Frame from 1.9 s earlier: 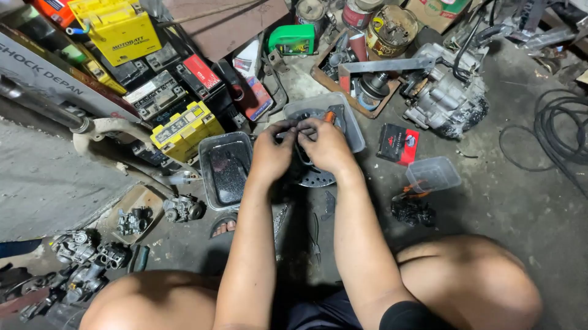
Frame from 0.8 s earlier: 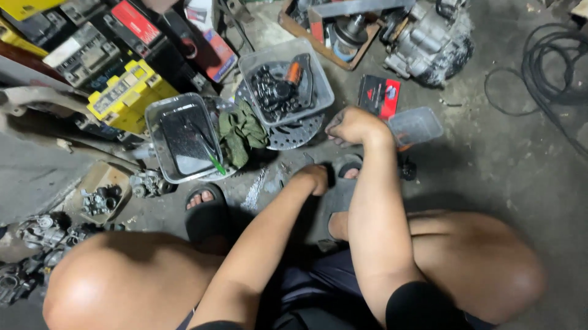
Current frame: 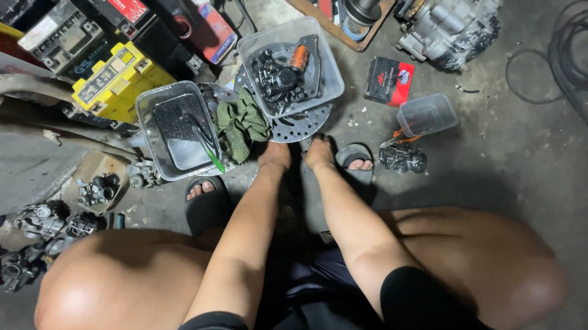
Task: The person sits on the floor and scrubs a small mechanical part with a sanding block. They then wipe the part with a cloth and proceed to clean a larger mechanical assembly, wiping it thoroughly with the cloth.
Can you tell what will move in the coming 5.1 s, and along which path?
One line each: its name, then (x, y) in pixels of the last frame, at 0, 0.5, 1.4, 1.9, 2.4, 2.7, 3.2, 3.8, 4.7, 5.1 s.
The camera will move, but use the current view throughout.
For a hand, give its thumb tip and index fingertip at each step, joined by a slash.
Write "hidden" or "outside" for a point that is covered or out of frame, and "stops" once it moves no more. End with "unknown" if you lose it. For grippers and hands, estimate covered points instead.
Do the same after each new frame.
dark gray brake pad: hidden hidden hidden (389, 15) (241, 54) (163, 46) (156, 58) (161, 59) (177, 48) (164, 37)
long flat gray sanding block: hidden hidden hidden (308, 154) (205, 99) (220, 114) (233, 110) (249, 104) (265, 21) (241, 28)
left hand: (278, 148)/(280, 146) (269, 154)/(269, 159) (291, 150)/(284, 143) (325, 140)/(325, 156) (180, 42)/(182, 35) (182, 40)/(195, 42) (185, 32)/(214, 36) (184, 28)/(209, 25) (226, 79)/(208, 34) (229, 69)/(200, 27)
right hand: (305, 154)/(316, 141) (300, 156)/(320, 139) (333, 116)/(337, 113) (393, 17)/(409, 0) (265, 37)/(272, 15) (211, 45)/(209, 36) (222, 87)/(215, 84) (258, 109)/(260, 89) (271, 48)/(282, 25) (250, 69)/(255, 33)

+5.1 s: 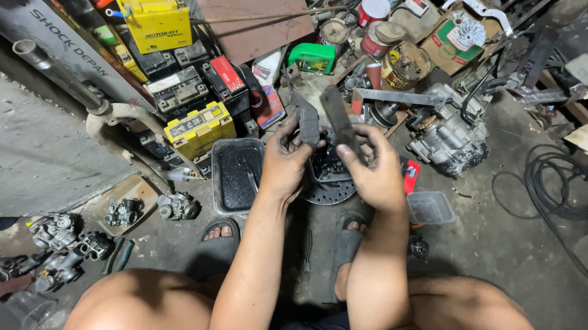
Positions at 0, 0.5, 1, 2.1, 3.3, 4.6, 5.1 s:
dark gray brake pad: (308, 123) (315, 136) (323, 141) (316, 142) (319, 135) (313, 135) (309, 132)
long flat gray sanding block: (341, 124) (340, 134) (365, 103) (347, 128) (354, 125) (343, 133) (337, 134)
left hand: (319, 146)/(301, 113) (313, 150)/(308, 124) (315, 155)/(303, 111) (311, 139)/(308, 128) (314, 137)/(313, 123) (311, 136)/(311, 125) (306, 139)/(307, 129)
right hand: (340, 151)/(348, 128) (341, 153)/(352, 130) (364, 136)/(365, 119) (346, 145)/(354, 127) (358, 138)/(351, 127) (350, 137)/(342, 138) (343, 145)/(335, 146)

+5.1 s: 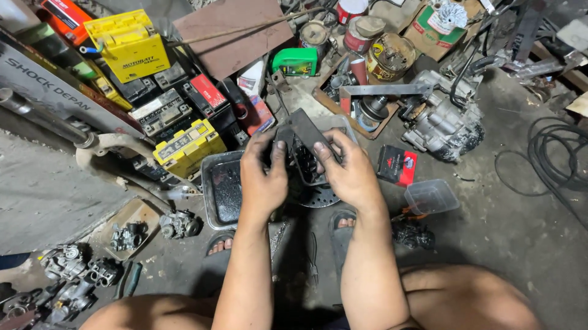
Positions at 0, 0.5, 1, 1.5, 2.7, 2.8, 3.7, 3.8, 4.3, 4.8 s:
dark gray brake pad: (284, 139) (285, 141) (269, 136) (244, 125) (252, 136) (253, 134) (259, 135) (261, 135) (252, 135) (270, 137)
long flat gray sanding block: (313, 138) (309, 136) (300, 138) (274, 147) (296, 138) (288, 143) (308, 129) (294, 139) (290, 143) (309, 139)
left hand: (282, 146)/(283, 136) (281, 147)/(282, 137) (266, 144)/(265, 132) (245, 140)/(238, 126) (252, 138)/(241, 137) (253, 137)/(242, 137) (259, 139)/(248, 137) (260, 140)/(250, 138) (252, 138)/(241, 137) (266, 140)/(256, 126)
right hand: (320, 147)/(312, 149) (317, 143)/(309, 147) (307, 148)/(303, 148) (284, 159)/(279, 159) (303, 148)/(295, 151) (296, 152)/(288, 154) (316, 141)/(307, 142) (300, 150)/(293, 152) (298, 153)/(292, 158) (319, 145)/(312, 147)

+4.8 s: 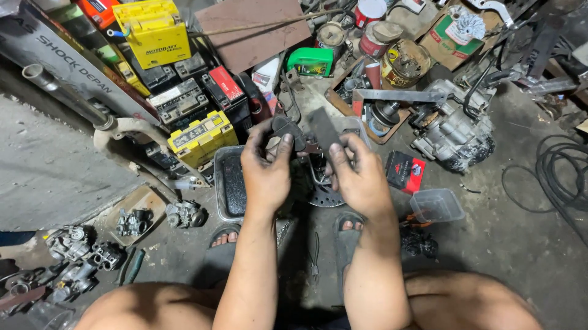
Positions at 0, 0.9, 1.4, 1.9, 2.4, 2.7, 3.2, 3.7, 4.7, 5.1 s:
dark gray brake pad: (288, 133) (299, 137) (299, 138) (305, 144) (299, 141) (306, 142) (303, 143) (299, 143) (296, 138) (285, 134)
long flat gray sanding block: (327, 138) (322, 134) (328, 149) (328, 138) (335, 131) (339, 130) (337, 142) (352, 139) (344, 132) (332, 138)
left hand: (284, 136)/(275, 121) (295, 142)/(287, 123) (298, 145)/(291, 121) (300, 149)/(297, 127) (299, 146)/(295, 124) (308, 147)/(307, 128) (303, 146)/(302, 134) (298, 149)/(301, 136) (302, 137)/(289, 133) (285, 132)/(273, 135)
right hand: (337, 145)/(329, 146) (333, 143)/(330, 139) (336, 156)/(334, 146) (335, 148)/(334, 143) (342, 140)/(341, 132) (345, 138)/(346, 130) (339, 148)/(340, 139) (358, 150)/(357, 144) (343, 147)/(337, 132) (335, 154)/(332, 135)

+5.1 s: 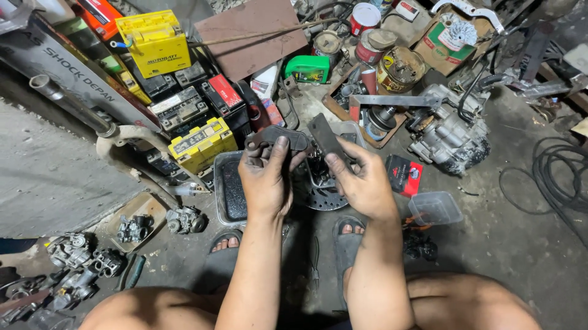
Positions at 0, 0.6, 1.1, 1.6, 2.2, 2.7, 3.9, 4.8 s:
dark gray brake pad: (283, 139) (291, 142) (288, 141) (283, 138) (284, 140) (293, 144) (275, 139) (267, 140)
long flat gray sanding block: (329, 143) (330, 139) (328, 143) (328, 146) (329, 148) (328, 153) (325, 145) (311, 147)
left hand: (283, 138)/(272, 140) (294, 142)/(282, 142) (290, 140)/(279, 140) (284, 137)/(273, 135) (285, 139)/(274, 139) (296, 152)/(286, 150) (279, 137)/(270, 144) (271, 135)/(265, 146)
right hand: (331, 159)/(328, 140) (333, 154)/(331, 135) (327, 155)/(330, 137) (329, 160)/(329, 142) (327, 162)/(326, 144) (328, 165)/(323, 146) (327, 161)/(327, 145) (310, 157)/(313, 144)

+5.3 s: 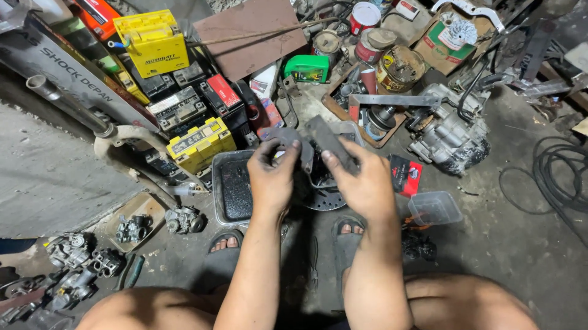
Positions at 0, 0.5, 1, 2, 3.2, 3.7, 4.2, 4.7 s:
dark gray brake pad: (285, 139) (306, 161) (306, 163) (312, 170) (306, 166) (328, 179) (311, 152) (289, 145)
long flat gray sanding block: (331, 145) (329, 150) (329, 154) (329, 150) (330, 155) (355, 133) (371, 130) (328, 152)
left hand: (294, 142)/(287, 143) (312, 165)/(313, 156) (311, 170)/(311, 161) (316, 175)/(317, 164) (312, 173)/(311, 160) (327, 189)/(332, 169) (307, 155)/(298, 144) (292, 143)/(283, 140)
right hand: (328, 159)/(337, 144) (326, 164)/(327, 141) (330, 172)/(329, 150) (327, 164)/(328, 141) (331, 170)/(331, 148) (335, 154)/(345, 137) (343, 150)/(356, 128) (322, 165)/(325, 135)

